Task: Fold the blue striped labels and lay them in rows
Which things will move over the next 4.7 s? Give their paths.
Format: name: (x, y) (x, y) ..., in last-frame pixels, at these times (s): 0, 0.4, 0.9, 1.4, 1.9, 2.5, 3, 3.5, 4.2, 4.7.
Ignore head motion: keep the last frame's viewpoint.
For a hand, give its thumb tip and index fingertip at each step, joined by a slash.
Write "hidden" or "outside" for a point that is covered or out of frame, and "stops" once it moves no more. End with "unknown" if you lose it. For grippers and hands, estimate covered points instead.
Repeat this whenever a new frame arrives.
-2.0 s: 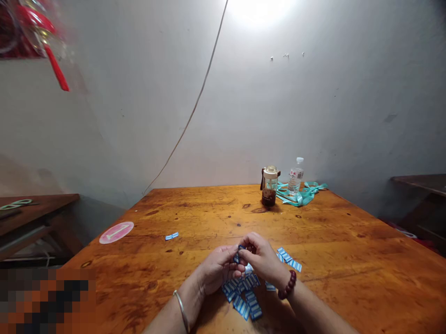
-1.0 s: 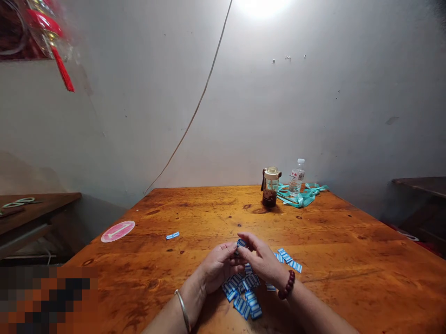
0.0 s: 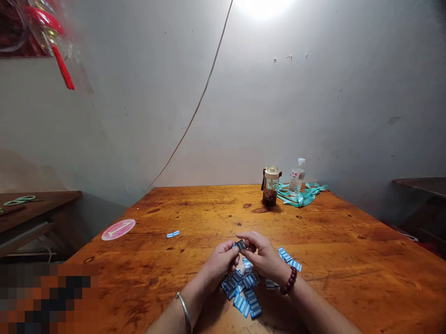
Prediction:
blue striped label: (240, 246) (238, 246) (242, 243) (252, 234) (233, 246) stops
small stack of blue striped labels: hidden hidden hidden (248, 265) (248, 265) (248, 265) (247, 260) (248, 251) (223, 234) (224, 235)
left hand: (242, 246)/(242, 252) (242, 246)/(240, 255) (241, 247)/(240, 248) (220, 229)/(220, 227) (227, 245)/(231, 246) (232, 247)/(231, 252) (232, 247)/(232, 253) (229, 240)/(232, 244) (223, 232)/(224, 233) (226, 235)/(224, 236)
right hand: (244, 249)/(237, 237) (243, 247)/(239, 241) (245, 242)/(246, 244) (255, 231)/(255, 234) (236, 240)/(235, 241) (250, 241)/(246, 239) (251, 254)/(250, 257) (253, 246)/(252, 249) (244, 259)/(243, 260) (244, 270)/(240, 270)

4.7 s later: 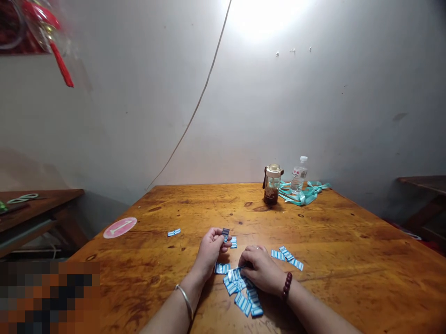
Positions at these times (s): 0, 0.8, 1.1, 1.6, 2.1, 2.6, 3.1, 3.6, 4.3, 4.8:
small stack of blue striped labels: (225, 235) (226, 236) (228, 239) (232, 244) (232, 245) (236, 249) (241, 252) (230, 237) (240, 248) (241, 250)
blue striped label: (239, 272) (242, 256) (245, 251) (245, 248) (248, 248) (255, 245) hidden hidden hidden hidden
blue striped label: hidden hidden hidden hidden hidden hidden hidden (239, 270) (242, 254) (247, 248)
left hand: (227, 234)/(225, 235) (229, 238)/(229, 234) (231, 239)/(231, 236) (235, 246)/(235, 239) (234, 243)/(236, 240) (243, 258)/(247, 252) (243, 250)/(243, 253) (231, 237)/(231, 240) (241, 245)/(241, 250) (244, 248)/(241, 252)
right hand: (246, 270)/(242, 270) (246, 251)/(246, 254) (249, 254)/(244, 249) (248, 249)/(243, 243) (252, 243)/(249, 245) (259, 239)/(256, 241) (246, 248)/(243, 250) (237, 274)/(237, 266) (248, 255)/(246, 262) (247, 249)/(248, 254)

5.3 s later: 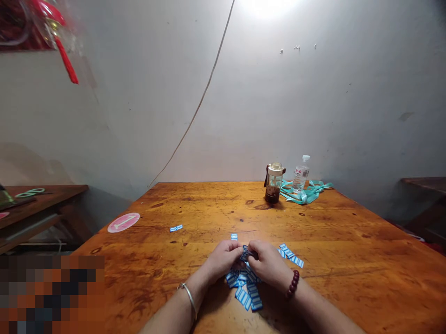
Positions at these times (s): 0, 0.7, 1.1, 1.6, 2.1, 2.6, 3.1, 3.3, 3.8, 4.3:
small stack of blue striped labels: (245, 252) (245, 249) (246, 249) (244, 246) (223, 228) (220, 227) (223, 228) (223, 229) (225, 230) (226, 231)
blue striped label: (222, 264) (222, 264) (222, 264) (222, 264) (222, 264) (223, 262) (233, 260) (233, 260) (237, 257) (235, 261)
left hand: (248, 250)/(248, 258) (248, 251)/(251, 254) (247, 250)/(249, 255) (246, 247)/(246, 252) (224, 226)/(225, 228) (222, 225)/(223, 226) (224, 226)/(226, 229) (225, 227)/(227, 229) stops
right hand: (252, 255)/(253, 260) (249, 249)/(253, 254) (249, 249)/(247, 245) (248, 244)/(248, 250) (244, 262)/(243, 266) (226, 265)/(226, 259) (241, 260)/(239, 263) (242, 258)/(239, 262) (244, 255)/(239, 257) (242, 253)/(239, 253)

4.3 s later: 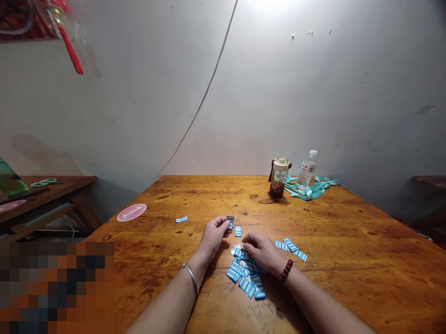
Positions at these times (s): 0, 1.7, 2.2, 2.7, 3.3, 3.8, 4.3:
small stack of blue striped labels: (230, 224) (231, 224) (242, 231) (245, 232) (234, 223) stops
left hand: (231, 222)/(232, 224) (233, 223)/(233, 226) (243, 231)/(243, 230) (245, 231)/(246, 236) (233, 222)/(233, 223) stops
right hand: (246, 244)/(242, 244) (243, 246)/(242, 251) (249, 230)/(246, 233) (249, 230)/(250, 238) (270, 232)/(268, 235) (270, 252)/(266, 252) (258, 258)/(257, 256)

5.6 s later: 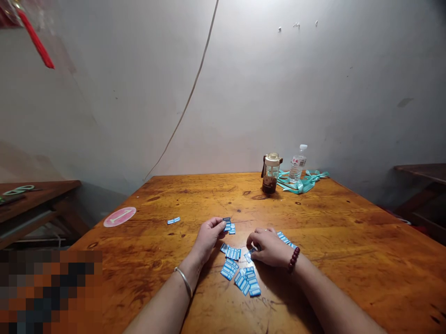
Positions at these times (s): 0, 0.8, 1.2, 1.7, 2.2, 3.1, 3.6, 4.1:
small stack of blue striped labels: (226, 224) (242, 240) (237, 234) (240, 237) (240, 238) (237, 233) (228, 225) (225, 223)
blue striped label: (253, 250) (248, 235) (246, 226) hidden hidden hidden hidden hidden
blue striped label: hidden hidden hidden hidden hidden hidden (247, 266) (246, 253)
left hand: (227, 222)/(228, 223) (243, 238)/(244, 239) (238, 231)/(237, 233) (241, 233)/(239, 236) (240, 232)/(241, 239) (237, 229)/(239, 232) (229, 222)/(230, 225) (226, 220)/(227, 223)
right hand: (253, 250)/(250, 247) (250, 235)/(243, 230) (249, 224)/(250, 228) (244, 234)/(244, 232) (244, 233)/(243, 234) (248, 235)/(247, 236) (255, 274)/(252, 270) (248, 251)/(249, 251)

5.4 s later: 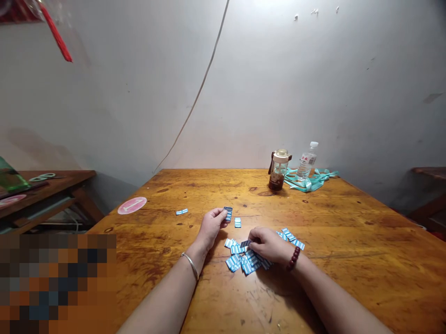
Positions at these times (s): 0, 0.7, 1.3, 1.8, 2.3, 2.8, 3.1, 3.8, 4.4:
small stack of blue striped labels: (228, 214) (227, 213) (235, 218) (236, 218) (236, 219) (237, 220) (237, 220) (246, 228) (245, 231)
blue striped label: hidden (263, 238) (248, 229) (250, 233) (251, 236) (252, 238) (252, 238) (249, 224) hidden
left hand: (229, 211)/(230, 215) (229, 211)/(229, 213) (236, 215)/(237, 219) (236, 216)/(237, 219) (237, 216)/(238, 220) (237, 217)/(238, 221) (237, 217)/(238, 221) (248, 225)/(248, 231) (248, 226)/(245, 230)
right hand: (251, 245)/(249, 248) (272, 240)/(268, 234) (261, 228)/(260, 228) (259, 232)/(255, 230) (256, 237)/(254, 234) (259, 238)/(255, 234) (260, 239)/(257, 237) (250, 225)/(250, 224) (251, 228)/(253, 233)

